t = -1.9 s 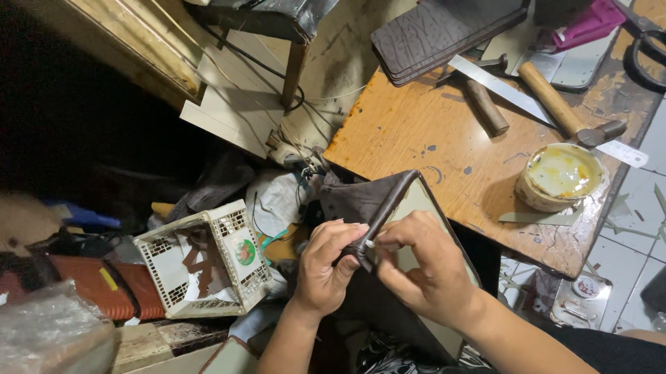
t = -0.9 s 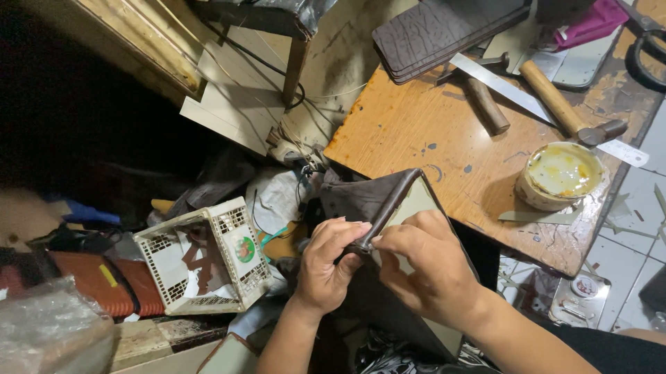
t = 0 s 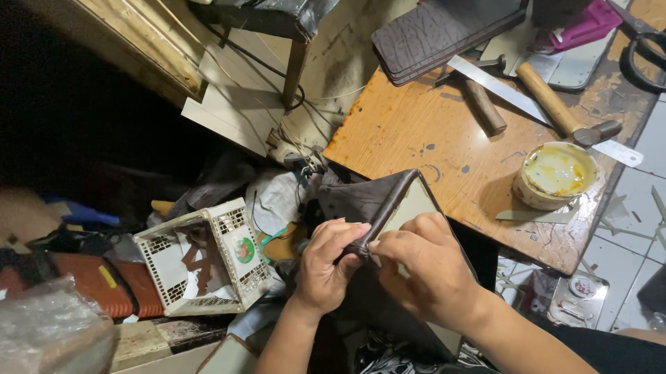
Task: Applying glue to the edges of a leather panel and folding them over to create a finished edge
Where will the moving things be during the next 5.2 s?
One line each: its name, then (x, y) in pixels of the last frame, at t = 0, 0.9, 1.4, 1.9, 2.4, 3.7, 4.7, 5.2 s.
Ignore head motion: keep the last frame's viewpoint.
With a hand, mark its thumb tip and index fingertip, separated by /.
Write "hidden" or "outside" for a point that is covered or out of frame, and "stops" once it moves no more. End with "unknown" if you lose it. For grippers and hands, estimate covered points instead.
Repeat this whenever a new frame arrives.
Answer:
brown leather-covered box with cream panel: (409, 265) (407, 265) (408, 265) (410, 265) (383, 261) (409, 274) stops
small white glue applicator strip: (374, 245) (415, 215) (404, 202) (376, 241) (443, 229) (604, 178) (595, 162) (592, 156)
left hand: (356, 263)/(367, 231) (352, 261)/(363, 229) (353, 260)/(364, 229) (354, 260)/(365, 230) (305, 239)/(316, 213) (395, 177)/(414, 165) (391, 175)/(410, 164) (386, 180)/(404, 168)
right hand: (382, 257)/(373, 251) (415, 222)/(415, 213) (411, 208)/(413, 199) (379, 251)/(381, 241) (443, 237)/(453, 225) (616, 186)/(616, 175) (576, 171)/(560, 153) (612, 191)/(598, 160)

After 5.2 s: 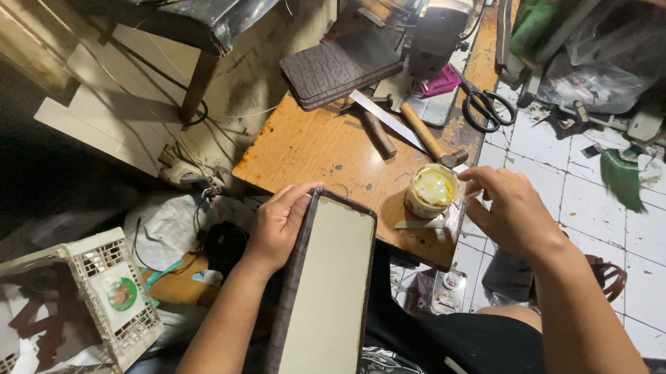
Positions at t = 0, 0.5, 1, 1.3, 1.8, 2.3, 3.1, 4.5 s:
brown leather-covered box with cream panel: (327, 286) (323, 292) (332, 305) (329, 304) stops
small white glue applicator strip: (457, 176) (448, 209) (368, 228) (337, 212) (327, 208) (324, 208) (327, 206) (325, 214)
left hand: (306, 197)/(321, 186) (299, 198)/(315, 185) (304, 212)/(322, 197) stops
right hand: (471, 202)/(461, 179) (456, 223)/(462, 192) (357, 234)/(370, 219) (343, 219)/(350, 209) (336, 218)/(337, 207) (336, 216)/(334, 206) (342, 210)/(337, 200) (335, 222)/(335, 211)

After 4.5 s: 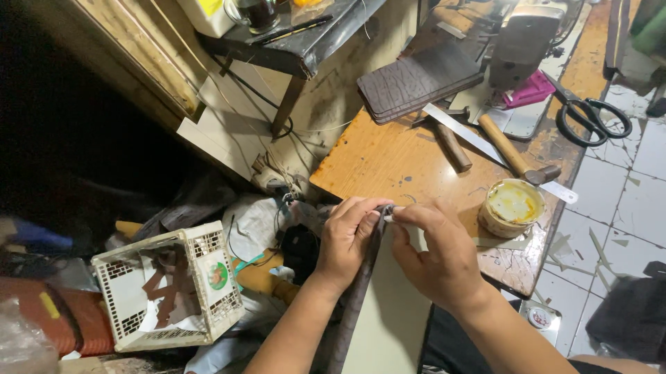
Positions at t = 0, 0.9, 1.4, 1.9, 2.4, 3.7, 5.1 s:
brown leather-covered box with cream panel: (383, 301) (386, 298) (387, 299) (379, 296) (378, 290) (376, 286) (368, 290)
small white glue applicator strip: (389, 217) (382, 231) (378, 249) (481, 226) (530, 205) (547, 210) (363, 228)
left hand: (375, 214)/(390, 204) (373, 211)/(389, 202) (371, 214)/(389, 204) (354, 212)/(372, 200) (350, 213)/(353, 205) (340, 246)/(351, 229) (344, 242)/(355, 224)
right hand: (398, 225)/(399, 214) (389, 240)/(390, 230) (384, 260)/(380, 251) (484, 238)/(491, 227) (537, 217)/(531, 205) (553, 219)/(550, 200) (369, 233)/(371, 224)

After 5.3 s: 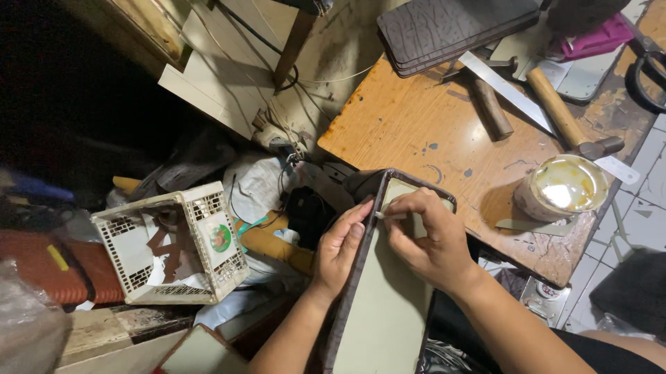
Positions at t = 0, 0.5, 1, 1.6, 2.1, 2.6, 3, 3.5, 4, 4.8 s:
small white glue applicator strip: (383, 215) (393, 183) (381, 211) (371, 245) (375, 234) (395, 182) (399, 179) (551, 173) (585, 172) (621, 189)
left hand: (360, 225)/(372, 202) (360, 225)/(372, 202) (360, 225)/(372, 203) (358, 225)/(372, 205) (358, 226)/(371, 204) (360, 225)/(372, 202) (361, 226)/(372, 204) (351, 242)/(360, 226) (346, 257)/(357, 242) (340, 281)/(354, 246)
right hand: (390, 220)/(393, 210) (401, 190)/(406, 179) (386, 219)/(387, 207) (377, 256)/(377, 250) (381, 245)/(383, 237) (401, 189)/(407, 177) (406, 183)/(412, 172) (558, 184)/(570, 167) (594, 189)/(584, 169) (637, 197)/(641, 171)

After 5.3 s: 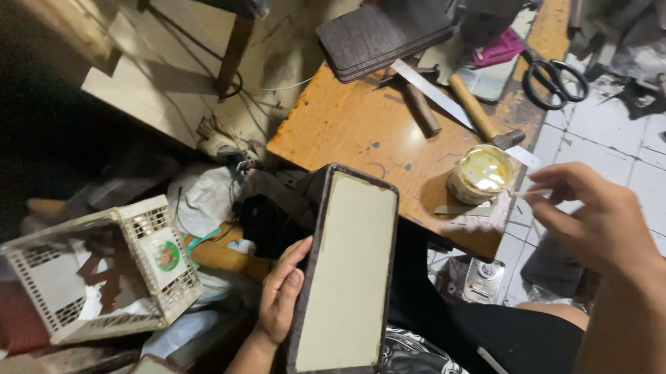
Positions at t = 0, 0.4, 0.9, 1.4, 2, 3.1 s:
small white glue applicator strip: (526, 193) (363, 244) (325, 242) (328, 230) (325, 240) (325, 230)
right hand: (535, 205)/(535, 183) (376, 253)/(384, 240) (331, 249)/(336, 242) (334, 236)/(338, 229) (333, 250)/(335, 241) (334, 237)/(335, 230)

